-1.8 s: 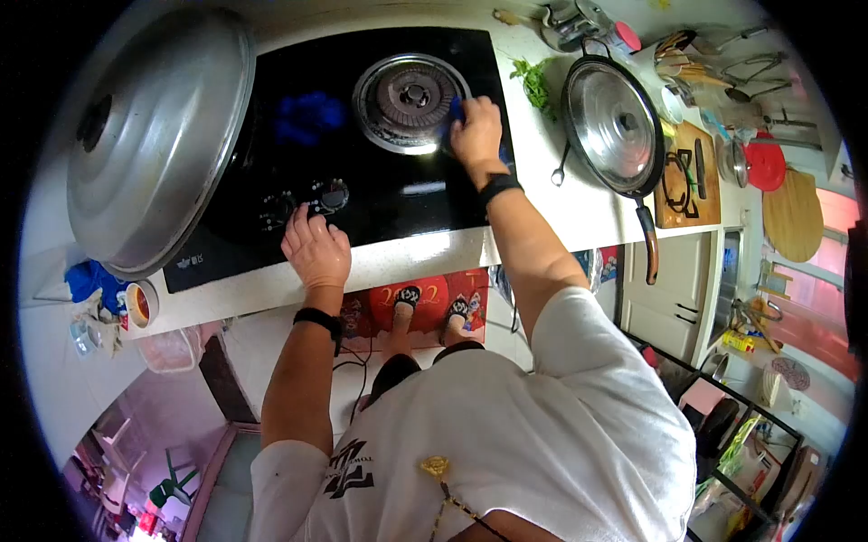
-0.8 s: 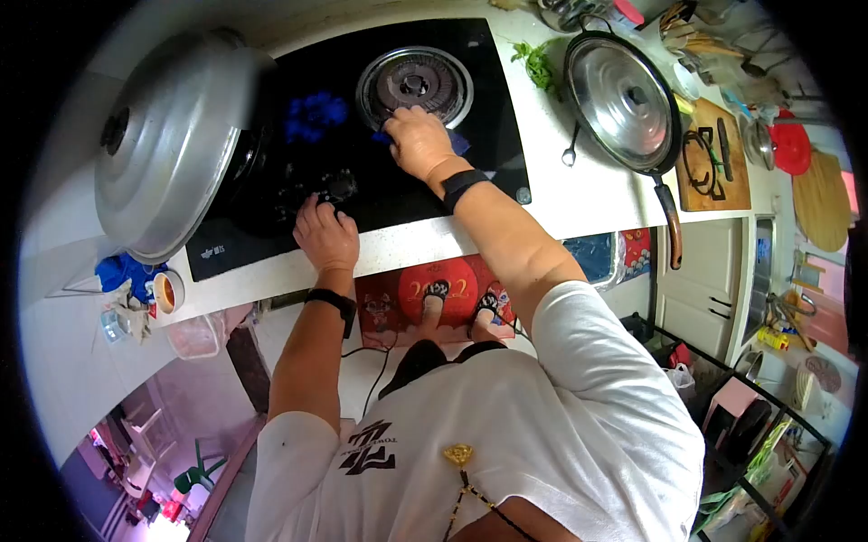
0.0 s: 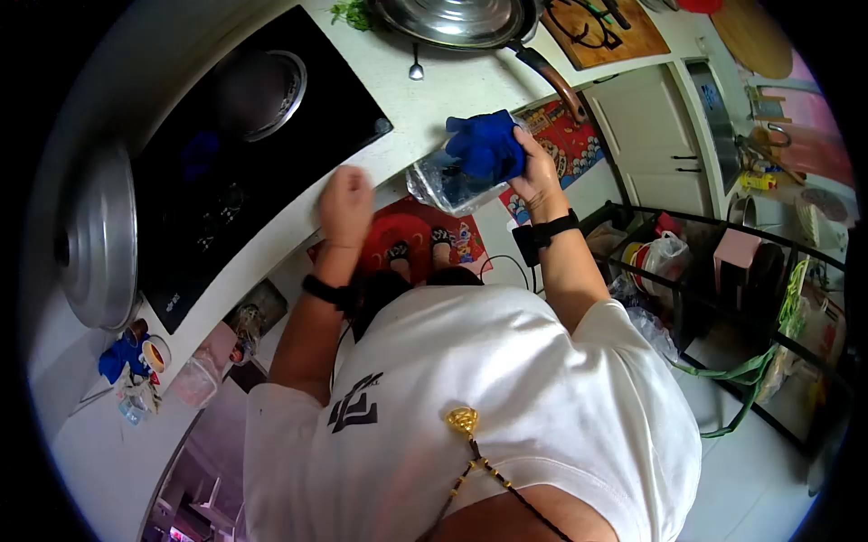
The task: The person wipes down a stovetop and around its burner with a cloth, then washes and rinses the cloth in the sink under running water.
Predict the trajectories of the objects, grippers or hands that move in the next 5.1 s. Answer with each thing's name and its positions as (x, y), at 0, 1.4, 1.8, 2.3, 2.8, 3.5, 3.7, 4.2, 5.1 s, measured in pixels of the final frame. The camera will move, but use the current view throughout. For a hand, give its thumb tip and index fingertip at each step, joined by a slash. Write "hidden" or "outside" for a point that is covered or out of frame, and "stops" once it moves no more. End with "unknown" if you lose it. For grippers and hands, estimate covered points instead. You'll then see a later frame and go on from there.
blue cleaning cloth: (486, 145) (307, 140) (307, 145) (295, 134) (341, 131) (326, 124) (318, 129) (290, 171) (327, 144)
left hand: (366, 178)/(358, 172) (173, 197)/(191, 165) (216, 175)/(225, 177) (263, 145)/(249, 133) (308, 101)/(295, 89) (259, 156)/(244, 137) (246, 158)/(237, 134) (227, 145)/(223, 119) (305, 112)/(292, 98)
right hand: (516, 126)/(496, 121) (415, 71)/(411, 63) (332, 87)/(329, 86) (302, 105)/(291, 95) (308, 83)/(295, 71) (267, 144)/(264, 134) (257, 146)/(255, 137) (234, 142)/(237, 136) (301, 88)/(297, 79)

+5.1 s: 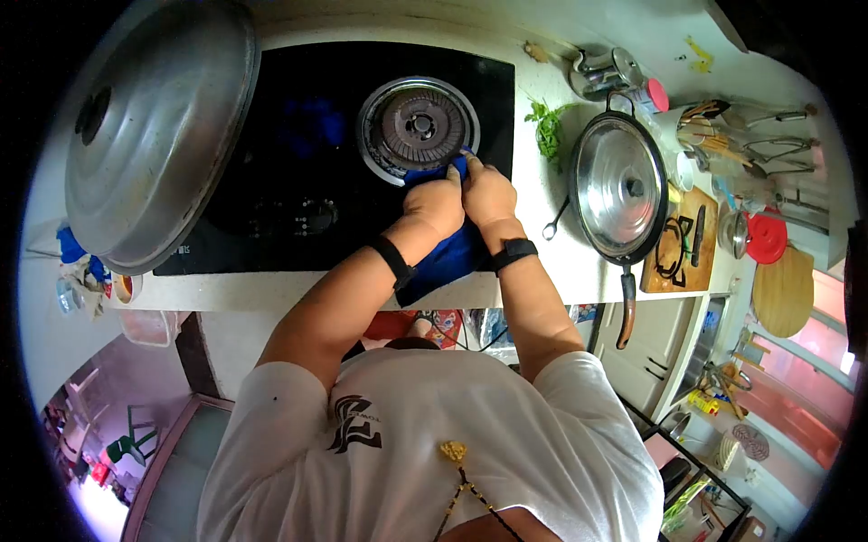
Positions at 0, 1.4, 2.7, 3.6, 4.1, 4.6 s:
blue cleaning cloth: (448, 247) (467, 222) (431, 201) (496, 266) (600, 298) (510, 303)
left hand: (451, 201)/(446, 168) (396, 210)/(400, 182) (378, 220)/(373, 208) (477, 292)/(481, 271) (587, 309)/(588, 304) (494, 318)/(496, 310)
right hand: (466, 174)/(465, 154) (415, 199)/(427, 188) (391, 221)/(389, 207) (491, 295)/(500, 280) (590, 306)/(602, 301) (510, 315)/(517, 304)

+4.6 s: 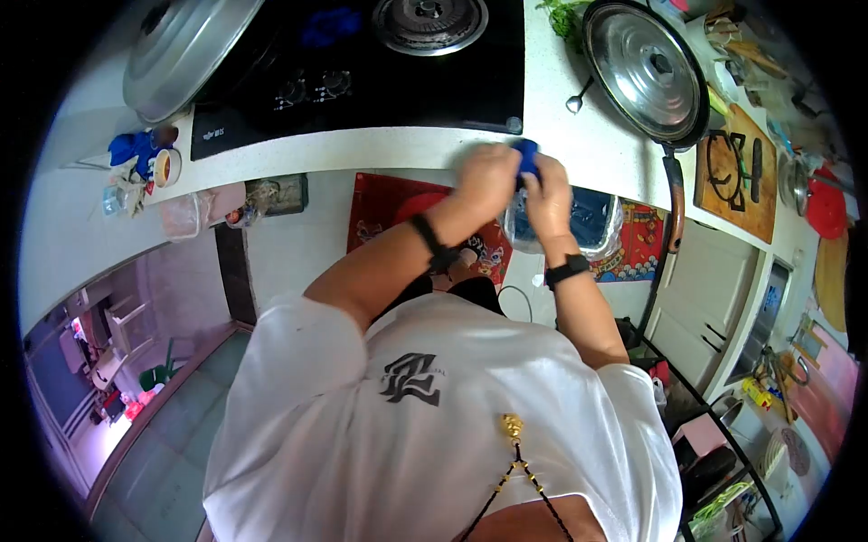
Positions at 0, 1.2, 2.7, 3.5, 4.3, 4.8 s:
blue cleaning cloth: (526, 159) (614, 190) (681, 324) (760, 364) (790, 342) (786, 341)
metal faucet lever: hidden hidden hidden (794, 393) (776, 369) (766, 364)
left hand: (508, 175)/(509, 163) (605, 204)/(602, 180) (696, 307)/(698, 303) (773, 355)/(766, 355) (794, 339)/(793, 339) (788, 342)/(787, 341)
right hand: (527, 175)/(534, 160) (614, 204)/(616, 196) (692, 330)/(690, 320) (764, 370)/(767, 362) (776, 376)/(774, 376) (766, 372)/(767, 372)

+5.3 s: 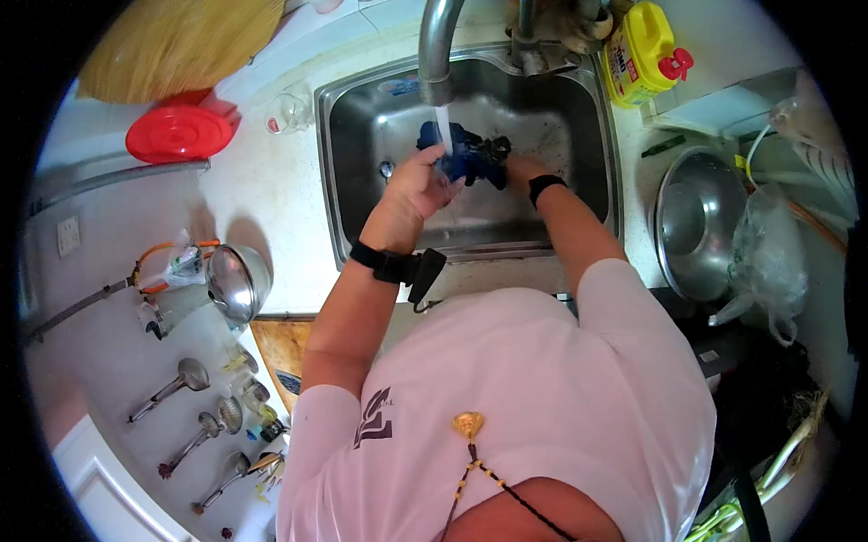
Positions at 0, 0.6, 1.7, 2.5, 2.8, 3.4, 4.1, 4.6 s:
blue cleaning cloth: (458, 152) (460, 163) (437, 177) (446, 171) (456, 183) (470, 169) (479, 161) (437, 173)
dark scouring rag: (496, 152) (547, 218) (547, 218) (547, 218) (547, 218) (547, 218) (547, 218) hidden
left hand: (445, 143)/(450, 141) (446, 151)/(449, 149) (428, 148)/(450, 144) (433, 131)/(452, 134) (437, 135)/(453, 140) (460, 142)/(456, 136) (447, 168)/(438, 163) (418, 150)/(436, 153)
right hand: (506, 174)/(509, 172) (506, 179)/(502, 152) (445, 176)/(439, 157) (434, 139)/(442, 143) (440, 135)/(442, 145) (469, 152)/(468, 152) (498, 124)/(504, 127) (499, 212)/(501, 204)

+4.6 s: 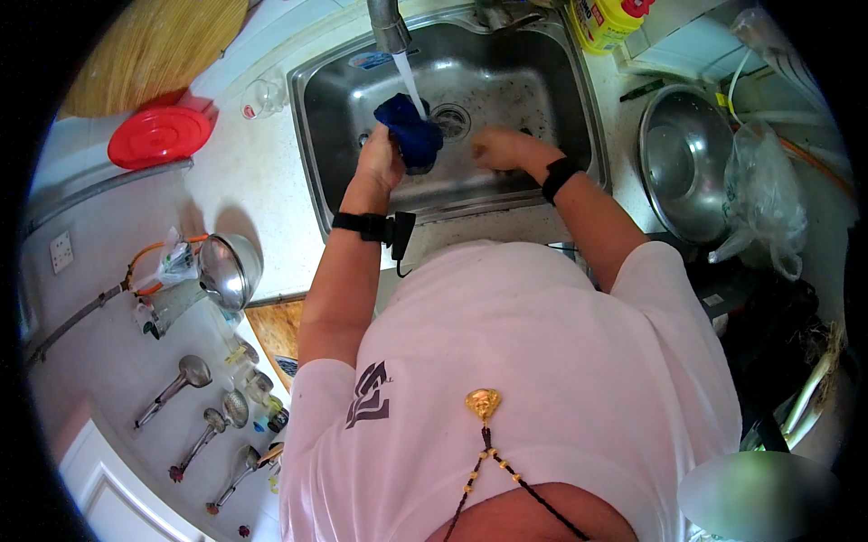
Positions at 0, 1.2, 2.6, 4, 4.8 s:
blue cleaning cloth: (411, 131) (391, 144) (402, 137) (421, 137) (430, 135)
dark scouring rag: hidden (496, 124) (488, 147) (514, 173) (514, 173)
left hand: (389, 110)/(409, 113) (360, 131)/(387, 128) (369, 124)/(393, 122) (410, 115)/(429, 112) (401, 100)/(420, 100)
right hand: (478, 164)/(480, 158) (509, 147)/(494, 129) (496, 166)/(501, 163) (417, 127)/(414, 110) (417, 100)/(431, 108)

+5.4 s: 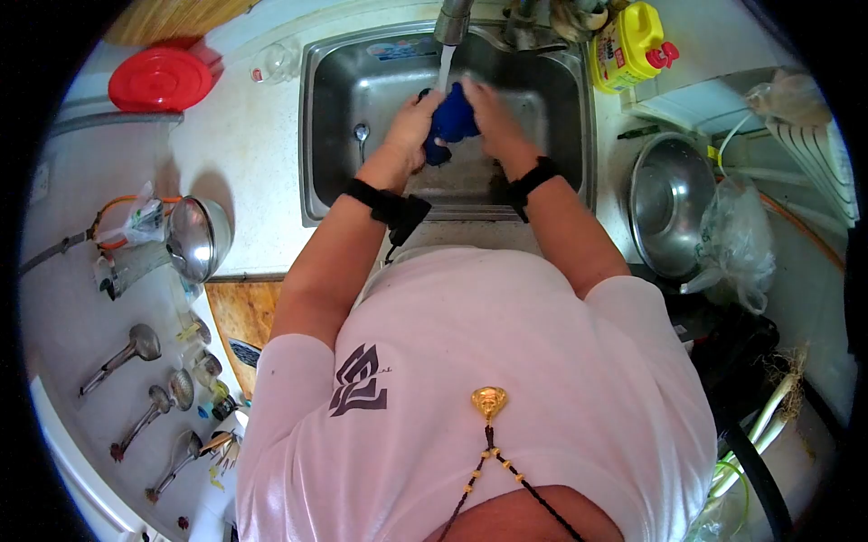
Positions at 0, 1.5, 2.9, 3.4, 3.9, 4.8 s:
blue cleaning cloth: (450, 121) (446, 135) (428, 116) (445, 121) (466, 113) (473, 120)
left hand: (437, 94)/(441, 98) (424, 129)/(419, 116) (405, 86)/(433, 82) (414, 86)/(442, 85) (445, 82)/(471, 81) (461, 108)/(481, 109)
right hand: (463, 86)/(456, 92) (467, 127)/(478, 123) (475, 103)/(478, 97) (549, 33)/(549, 35) (532, 108)/(531, 107) (471, 127)/(479, 99)

